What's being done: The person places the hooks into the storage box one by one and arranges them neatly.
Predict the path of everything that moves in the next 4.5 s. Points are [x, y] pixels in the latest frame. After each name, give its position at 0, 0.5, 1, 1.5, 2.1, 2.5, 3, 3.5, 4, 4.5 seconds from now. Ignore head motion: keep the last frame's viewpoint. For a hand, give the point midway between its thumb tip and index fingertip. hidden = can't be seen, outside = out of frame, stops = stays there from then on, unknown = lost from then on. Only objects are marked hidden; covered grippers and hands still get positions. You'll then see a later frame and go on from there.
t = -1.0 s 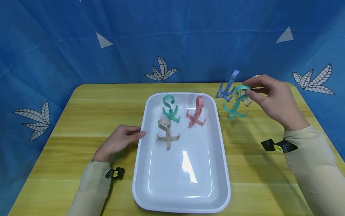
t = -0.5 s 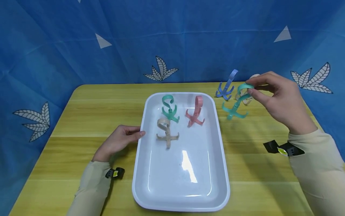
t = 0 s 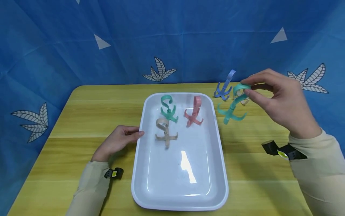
green plastic hook: [233, 105] [224, 107] [209, 118] [202, 126] [197, 131] stops
right hand: [244, 88] [234, 91] [216, 104] [206, 114] [202, 122] [200, 125] [202, 122] [223, 91] [235, 75] [231, 69]

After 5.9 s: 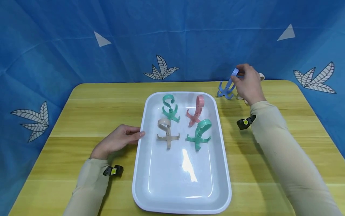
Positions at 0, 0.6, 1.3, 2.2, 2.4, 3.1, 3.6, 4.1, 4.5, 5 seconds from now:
blue plastic hook: [228, 85] [230, 86] [235, 93] [243, 99] [243, 104] [244, 121] [243, 131] [241, 137] [237, 143] [222, 154]
right hand: [235, 71] [236, 71] [240, 78] [248, 87] [248, 92] [247, 109] [249, 123] [250, 132] [247, 140] [230, 153]

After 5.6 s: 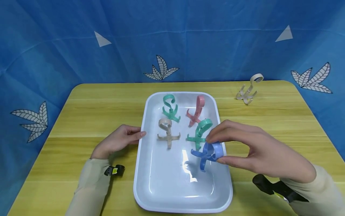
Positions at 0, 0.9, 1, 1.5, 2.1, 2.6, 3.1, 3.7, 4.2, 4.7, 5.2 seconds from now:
blue plastic hook: [208, 154] [181, 157] [180, 158] [173, 161] [170, 159] stops
right hand: [213, 153] [181, 155] [179, 156] [170, 159] [171, 154] [194, 130] [222, 108] [244, 92] [259, 84] [261, 77] [260, 75]

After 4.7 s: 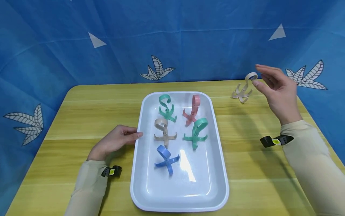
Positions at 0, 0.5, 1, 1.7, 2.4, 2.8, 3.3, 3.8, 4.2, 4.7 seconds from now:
beige plastic hook: [245, 88] [245, 88] [245, 88] [246, 88] [248, 91] [248, 100] [249, 111] [243, 129] [231, 141] [211, 153]
right hand: [256, 75] [255, 73] [251, 74] [250, 75] [253, 76] [251, 85] [252, 96] [246, 119] [233, 135] [210, 150]

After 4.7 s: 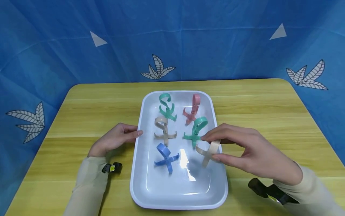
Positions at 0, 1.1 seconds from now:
beige plastic hook: [210, 152] [198, 159]
right hand: [209, 150] [197, 154]

